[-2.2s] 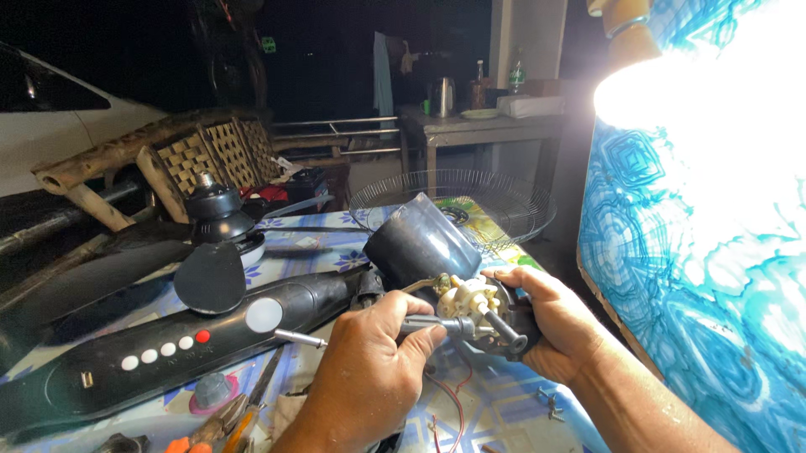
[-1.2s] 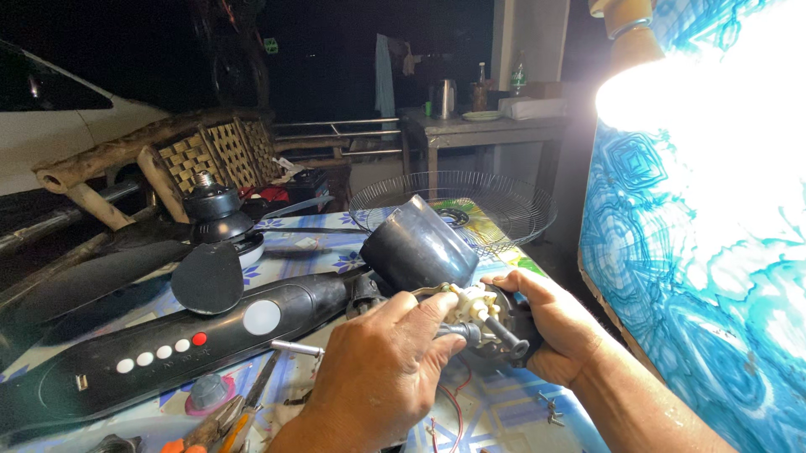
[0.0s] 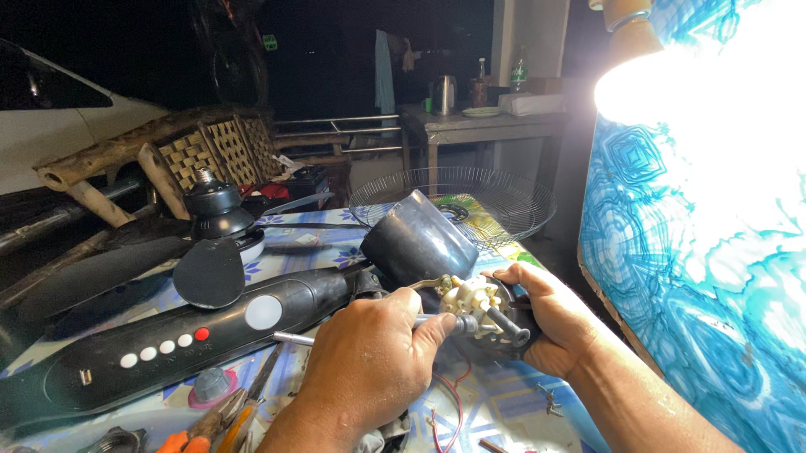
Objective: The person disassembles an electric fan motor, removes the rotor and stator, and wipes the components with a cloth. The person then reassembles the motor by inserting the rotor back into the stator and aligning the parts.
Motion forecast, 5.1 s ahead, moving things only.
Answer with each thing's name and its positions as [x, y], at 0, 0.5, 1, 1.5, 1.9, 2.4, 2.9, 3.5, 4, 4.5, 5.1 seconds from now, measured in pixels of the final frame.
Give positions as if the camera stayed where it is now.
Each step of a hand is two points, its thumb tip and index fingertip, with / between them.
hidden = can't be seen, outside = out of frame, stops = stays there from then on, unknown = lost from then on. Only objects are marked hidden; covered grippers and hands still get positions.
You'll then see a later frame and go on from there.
left hand: [447, 323]/[415, 336] [453, 323]/[411, 336] [448, 327]/[419, 324] [442, 327]/[408, 337] [442, 322]/[421, 306] [446, 330]/[429, 311] [450, 330]/[429, 311] [450, 329]/[411, 344] [451, 334]/[416, 334] [450, 335]/[417, 343] [447, 338]/[431, 304]

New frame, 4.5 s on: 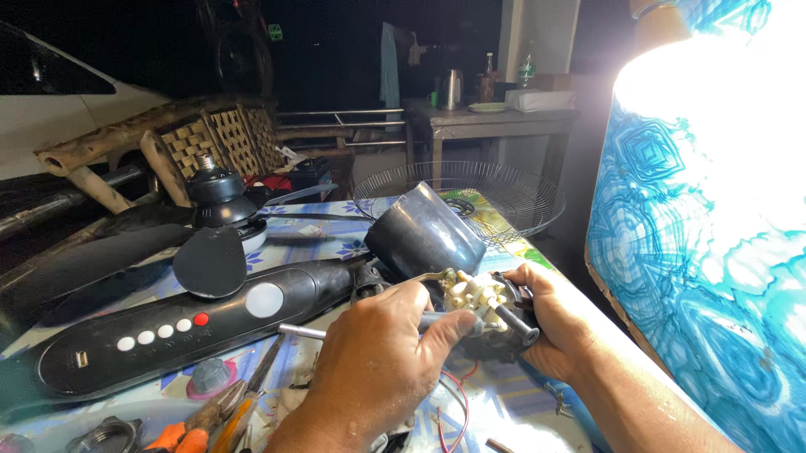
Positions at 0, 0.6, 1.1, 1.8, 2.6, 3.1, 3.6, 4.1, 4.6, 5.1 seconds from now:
short dark gray screwdriver: [441, 321] [445, 320] [432, 312] hidden hidden hidden hidden hidden [455, 328] [395, 279]
left hand: [456, 331]/[422, 338] [455, 334]/[439, 299] [432, 286]/[417, 306] [477, 319]/[477, 313] [482, 312]/[484, 313] [480, 323]/[481, 304] [480, 321]/[478, 321] [519, 396]/[510, 393] [472, 351]/[486, 328] [382, 237]/[378, 233]

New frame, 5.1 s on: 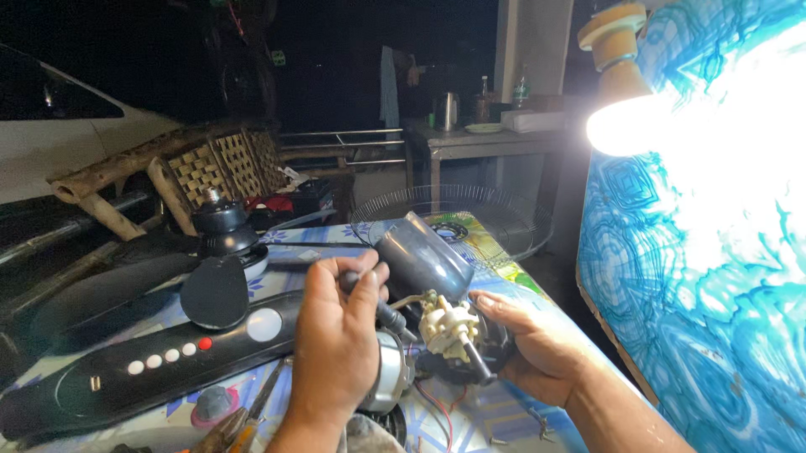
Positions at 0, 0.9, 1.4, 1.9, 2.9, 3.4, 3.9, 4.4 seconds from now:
short dark gray screwdriver: [382, 311] [408, 301] [398, 301] [400, 306] [408, 312] [416, 319] [409, 324] [427, 317]
left hand: [369, 272]/[366, 268] [394, 287]/[403, 287] [381, 288]/[391, 289] [402, 315]/[399, 293] [424, 301]/[412, 305] [429, 327]/[418, 317] [422, 326]/[403, 329] [418, 307]/[391, 336]
right hand: [480, 293]/[459, 297] [492, 284]/[469, 288] [492, 285]/[473, 289] [490, 289]/[477, 288] [477, 292]/[462, 296] [485, 295]/[472, 288] [482, 302]/[471, 293] [481, 296]/[469, 296]

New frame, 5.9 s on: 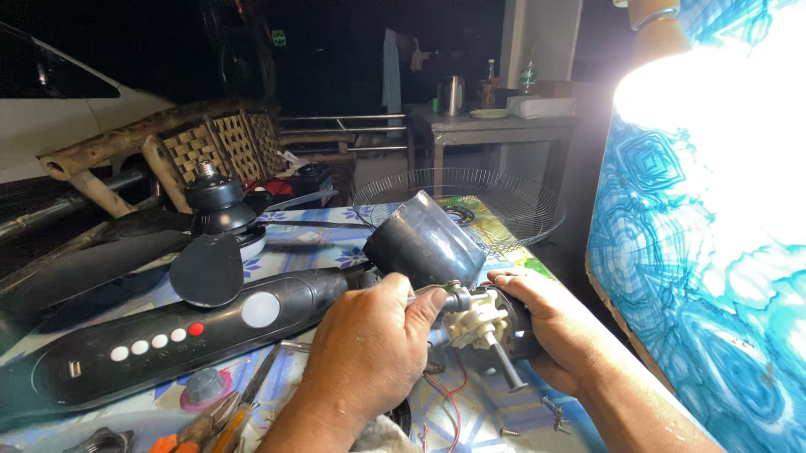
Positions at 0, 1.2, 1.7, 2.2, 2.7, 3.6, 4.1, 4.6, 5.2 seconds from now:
short dark gray screwdriver: [448, 301] [446, 297] [445, 303] [426, 297] [422, 296] [426, 290] [423, 291] [431, 295] [414, 292]
left hand: [438, 295]/[405, 327] [433, 287]/[398, 318] [432, 290]/[400, 325] [434, 303]/[418, 289] [435, 302]/[413, 291] [429, 293]/[414, 288] [426, 293]/[411, 289] [426, 294]/[404, 309] [433, 287]/[406, 282]
right hand: [500, 274]/[484, 277] [500, 274]/[489, 272] [501, 278]/[485, 278] [497, 283]/[484, 282] [498, 294]/[480, 284] stops

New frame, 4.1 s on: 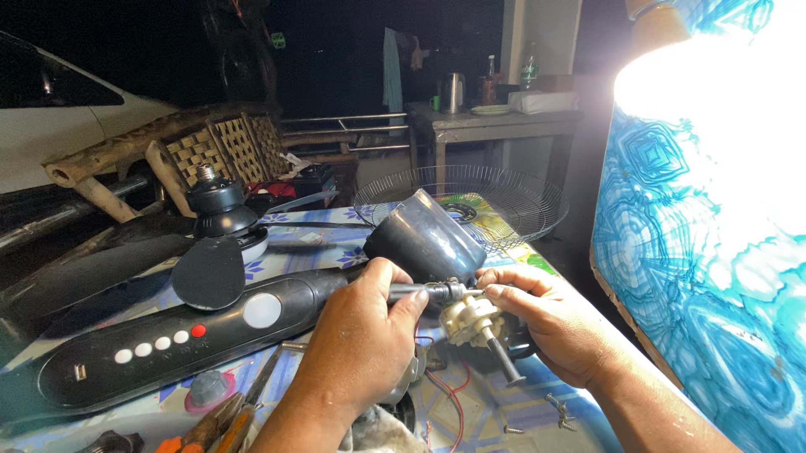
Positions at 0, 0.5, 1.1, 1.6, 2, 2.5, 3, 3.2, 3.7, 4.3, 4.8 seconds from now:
short dark gray screwdriver: [419, 292] [428, 296] [411, 293] [419, 291] [407, 307] hidden hidden hidden hidden hidden hidden
left hand: [422, 293]/[407, 290] [423, 295]/[402, 310] [429, 287]/[402, 283] [420, 279]/[401, 300] [393, 269]/[394, 250] [477, 298]/[466, 285] [471, 300]/[461, 292] [467, 297]/[461, 291] [467, 301]/[458, 296] [467, 301]/[456, 295] [476, 341]/[467, 343]
right hand: [492, 290]/[476, 286] [495, 290]/[477, 283] [494, 291]/[478, 285] [494, 289]/[478, 280] [496, 299]/[478, 292] [507, 315]/[485, 293] [511, 315]/[487, 298] [515, 319]/[488, 298] [507, 317]/[486, 299] stops

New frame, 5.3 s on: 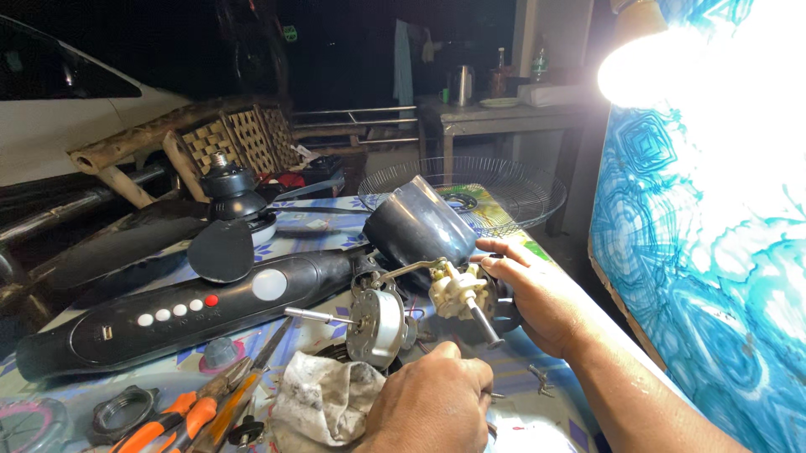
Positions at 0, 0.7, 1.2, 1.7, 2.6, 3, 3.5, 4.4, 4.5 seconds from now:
short dark gray screwdriver: hidden hidden [401, 278] [387, 269] [380, 269] [384, 275] [377, 281] [375, 262] [378, 262]
black motor housing with cream gearbox: [476, 297] [473, 295] [472, 298] [477, 308] [482, 277] [486, 309] [475, 316] [487, 291] [490, 279]
glossy black motor cover: [421, 224] [421, 224] [421, 224] [421, 224] [418, 210] [410, 222] [398, 225] [419, 213] [426, 210]
round silver motor with shaft: [377, 326] [377, 326] [377, 326] [377, 326] [364, 313] [363, 317] [365, 318] [355, 308] [360, 308]
left hand: [482, 408]/[483, 400] [477, 376]/[465, 362] [398, 195]/[400, 209] [387, 268]/[385, 253] [389, 270]/[383, 256] [377, 260]/[370, 262] [394, 262]/[378, 273] [363, 245]/[358, 245] [369, 248]/[361, 246]
right hand: [504, 299]/[477, 274] [506, 307]/[474, 271] [478, 263]/[487, 254] [481, 302]/[491, 260] [521, 253]/[492, 256] [515, 265]/[489, 272] [514, 325]/[499, 299] [518, 292]/[495, 244] [519, 274]/[497, 243]

